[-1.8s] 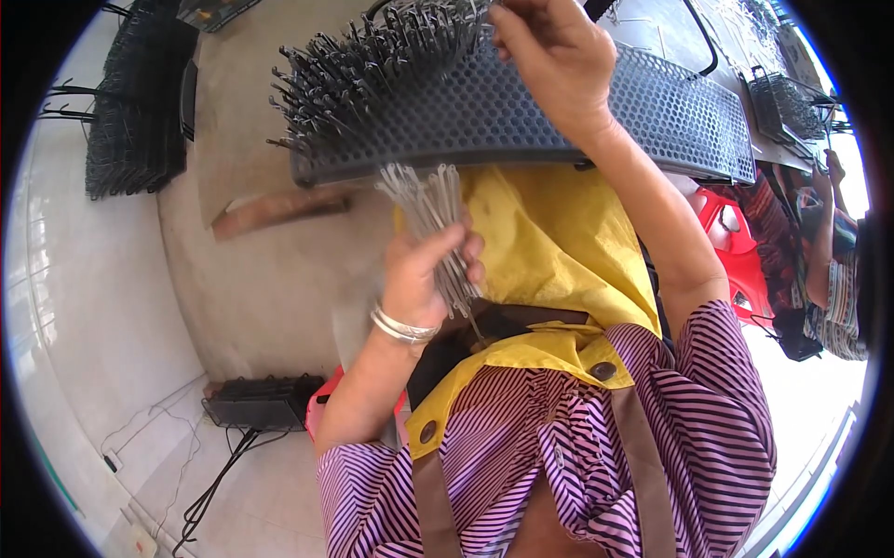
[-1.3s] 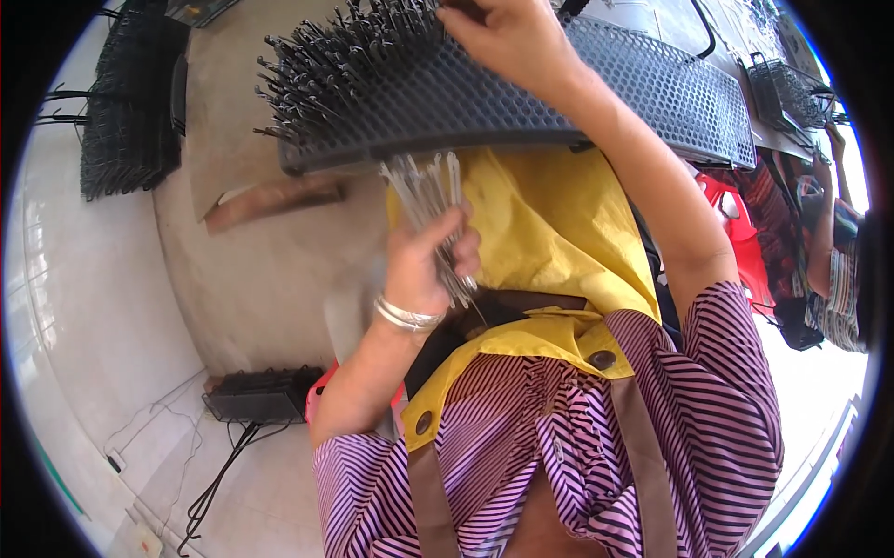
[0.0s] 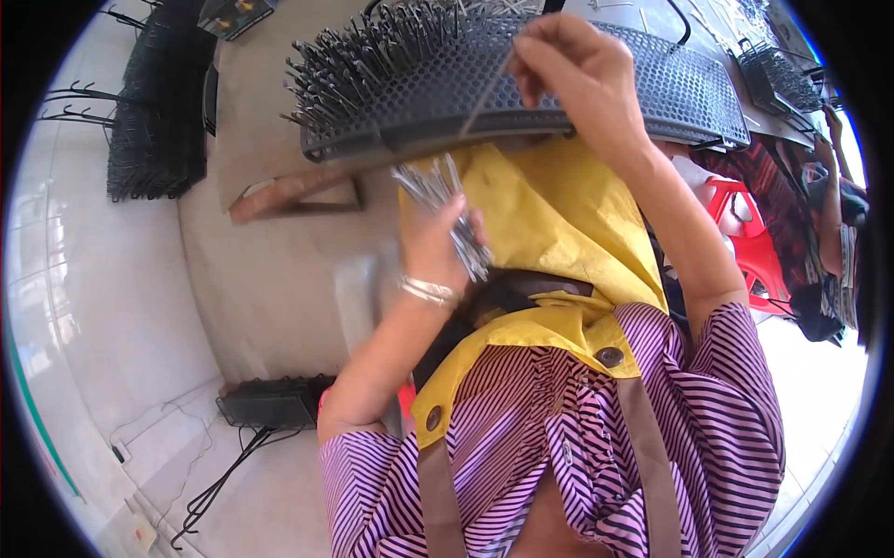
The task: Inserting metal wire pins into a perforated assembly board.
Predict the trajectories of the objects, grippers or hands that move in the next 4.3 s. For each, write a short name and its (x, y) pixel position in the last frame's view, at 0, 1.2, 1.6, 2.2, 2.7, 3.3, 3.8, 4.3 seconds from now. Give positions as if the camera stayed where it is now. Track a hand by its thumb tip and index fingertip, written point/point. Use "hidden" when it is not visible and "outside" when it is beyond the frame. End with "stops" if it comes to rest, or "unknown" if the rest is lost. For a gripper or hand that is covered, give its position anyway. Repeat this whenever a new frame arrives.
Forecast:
metal wire pin: hidden hidden (485, 179) (403, 65) hidden hidden hidden hidden
metal wire pin: hidden hidden hidden hidden (441, 176) (456, 178) (470, 177) (402, 56)
left hand: (462, 197)/(461, 200) (455, 203)/(463, 197) (460, 201)/(464, 195) (452, 200)/(457, 200) (447, 197)/(452, 195) (453, 193)/(473, 184) (440, 188)/(456, 187) (443, 194)/(447, 193)
right hand: (522, 46)/(519, 50) (452, 133)/(459, 123) (483, 143)/(482, 136) (406, 38)/(406, 33) (417, 115)/(425, 101) (459, 165)/(458, 156) (477, 140)/(477, 129) (425, 19)/(431, 1)

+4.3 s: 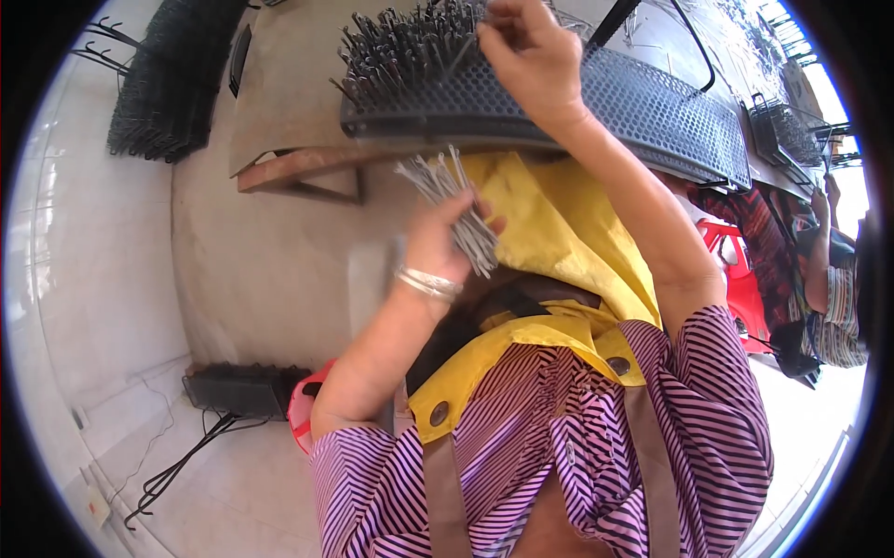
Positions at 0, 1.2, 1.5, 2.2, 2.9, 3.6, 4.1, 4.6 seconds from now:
metal wire pin: hidden (471, 168) (484, 178) (436, 72) hidden hidden hidden hidden
metal wire pin: hidden hidden hidden hidden (450, 160) (430, 78) hidden hidden
left hand: (466, 194)/(469, 194) (470, 187)/(475, 173) (477, 190)/(483, 176) (467, 187)/(466, 190) (461, 184)/(463, 184) (457, 190)/(458, 179) (462, 188)/(464, 188) (465, 186)/(466, 178)
right hand: (490, 25)/(501, 10) (480, 154)/(477, 142) (483, 154)/(481, 142) (455, 32)/(471, 19) (429, 91)/(440, 84) (445, 42)/(452, 24) (428, 80)/(414, 71) (466, 148)/(467, 139)

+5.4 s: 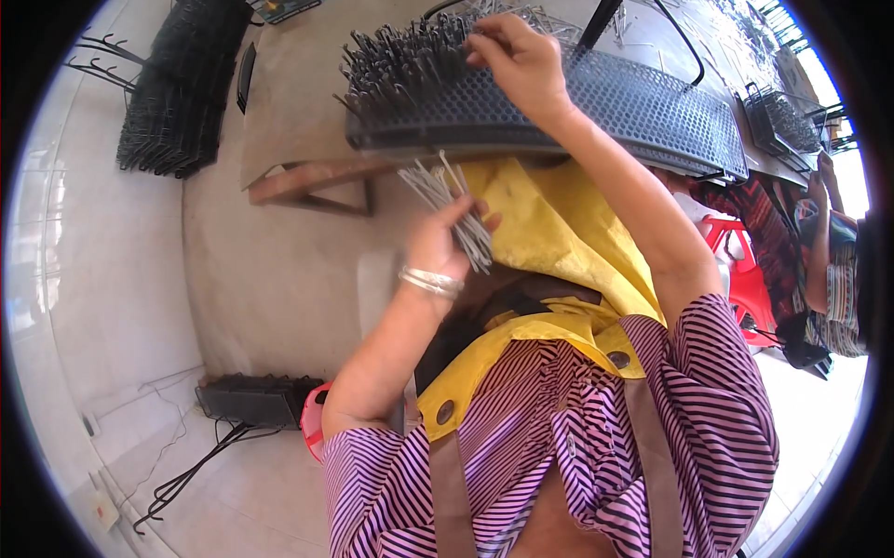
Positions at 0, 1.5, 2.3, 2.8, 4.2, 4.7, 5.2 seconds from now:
bundle of metal wire pins: (451, 212) (446, 208) (455, 213) (460, 220) (525, 254) (501, 223) (489, 216)
metal wire pin: hidden (492, 132) (435, 76) hidden hidden hidden hidden
left hand: (466, 199)/(464, 195) (459, 197)/(460, 189) (468, 200)/(468, 195) (472, 202)/(475, 201) (536, 261)/(545, 259) (521, 233)/(523, 235) (514, 217)/(516, 219)
right hand: (473, 37)/(477, 31) (495, 94)/(496, 96) (441, 57)/(439, 51) (455, 80)/(455, 71) (516, 199)/(509, 206) (524, 204)/(523, 187) (543, 175)/(537, 171)

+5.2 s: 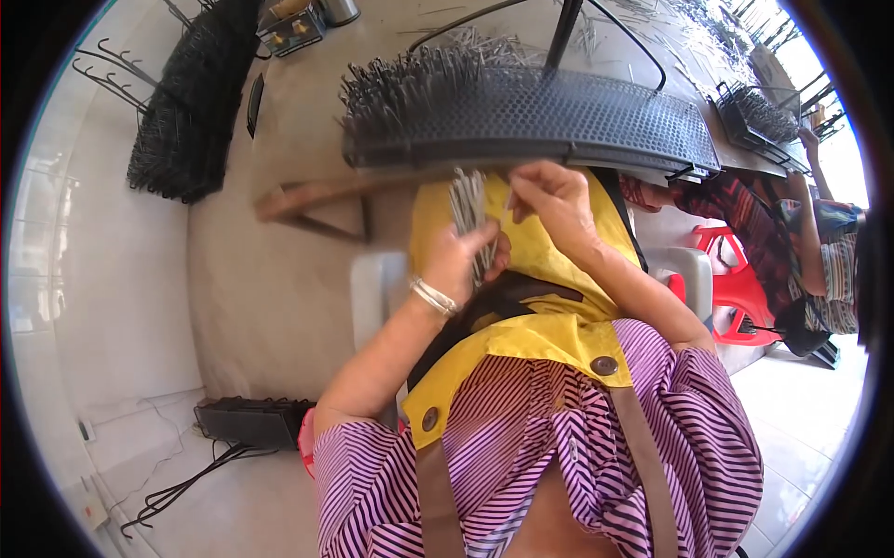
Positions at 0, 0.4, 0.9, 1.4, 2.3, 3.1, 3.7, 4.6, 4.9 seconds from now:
bundle of metal wire pins: (471, 223) (436, 219) (439, 218) (441, 223) stops
metal wire pin: (508, 199) (496, 153) (448, 92) (408, 96) hidden hidden hidden hidden hidden
metal wire pin: hidden hidden hidden hidden hidden (465, 192) (462, 107) (419, 96) hidden
left hand: (493, 223)/(496, 226) (448, 204)/(454, 208) (448, 207)/(455, 200) (457, 218)/(456, 207) (455, 219)/(457, 210) (469, 215)/(474, 207) (449, 205)/(456, 212) (459, 213)/(458, 210) (460, 214)/(460, 214)
right hand: (518, 183)/(513, 180) (542, 118)/(535, 116) (466, 69)/(460, 65) (417, 84)/(412, 79) (426, 119)/(426, 115) (475, 190)/(476, 188) (492, 74)/(494, 71) (424, 71)/(428, 65) (421, 95)/(418, 88)

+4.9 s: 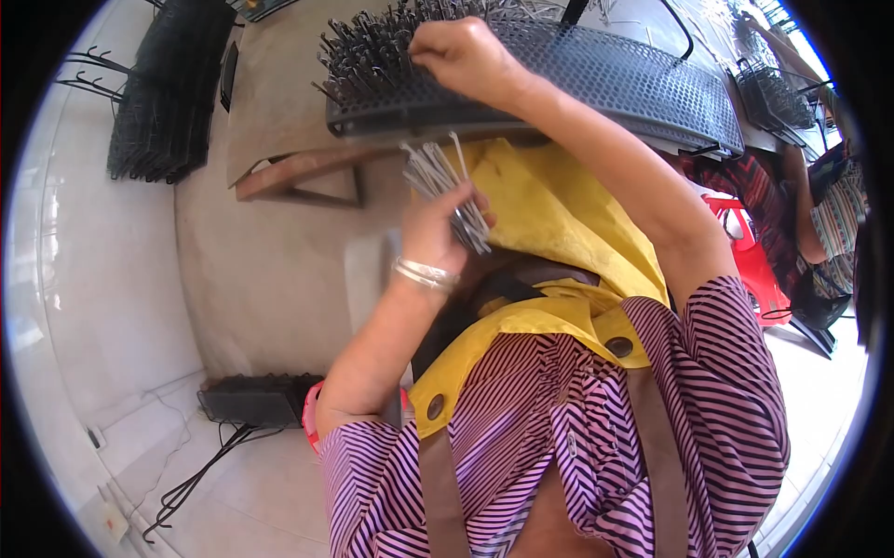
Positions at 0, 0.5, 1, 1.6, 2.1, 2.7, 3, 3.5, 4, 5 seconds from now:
bundle of metal wire pins: (448, 194) (448, 192) (442, 191) (443, 188) (437, 186) (438, 187) (435, 179) (419, 192) (429, 194) (438, 184)
metal wire pin: (461, 159) (473, 173) (421, 50) hidden hidden hidden hidden hidden hidden hidden
metal wire pin: hidden hidden hidden (445, 148) (442, 147) (438, 49) hidden hidden hidden hidden
left hand: (464, 184)/(465, 184) (461, 175)/(465, 175) (449, 176)/(456, 172) (457, 177)/(458, 170) (454, 175)/(452, 169) (448, 170)/(451, 170) (449, 174)/(450, 165) (430, 179)/(433, 171) (436, 179)/(435, 171) (454, 176)/(453, 160)
right hand: (417, 52)/(414, 44) (457, 139)/(458, 134) (430, 17)/(437, 13) (406, 57)/(396, 52) (421, 97)/(419, 80) (446, 17)/(452, 9) (415, 52)/(405, 44) (374, 80)/(369, 81) (417, 99)/(424, 91) (426, 37)/(419, 25)

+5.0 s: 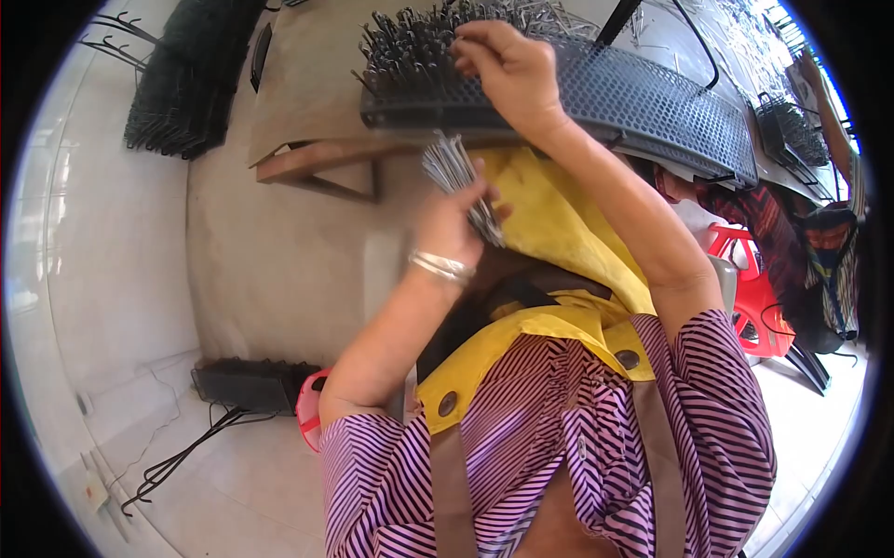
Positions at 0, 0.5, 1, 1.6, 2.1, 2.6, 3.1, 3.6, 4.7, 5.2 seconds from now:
bundle of metal wire pins: (462, 187) (466, 189) (467, 187) (463, 192) (467, 189) (475, 193) (482, 198) (488, 195) (473, 193) (478, 193)
metal wire pin: hidden (478, 154) (495, 161) (443, 69) hidden hidden hidden hidden hidden hidden
metal wire pin: hidden hidden hidden (472, 159) (480, 160) (506, 173) (515, 29) hidden hidden hidden
metal wire pin: hidden hidden hidden hidden hidden hidden hidden hidden (519, 45) (469, 38)
left hand: (479, 181)/(479, 165) (486, 180)/(483, 170) (485, 178)/(487, 168) (481, 178)/(481, 171) (484, 177)/(482, 171) (492, 186)/(495, 173) (491, 187)/(504, 182) (503, 185)/(514, 186) (487, 182)/(497, 184) (488, 183)/(497, 185)
right hand: (468, 41)/(462, 29) (439, 74)/(433, 66) (490, 105)/(491, 102) (460, 41)/(463, 40) (452, 76)/(451, 64) (511, 129)/(511, 125) (533, 10)/(543, 3) (485, 54)/(489, 43) (542, 20)/(546, 16) (476, 23)/(474, 19)

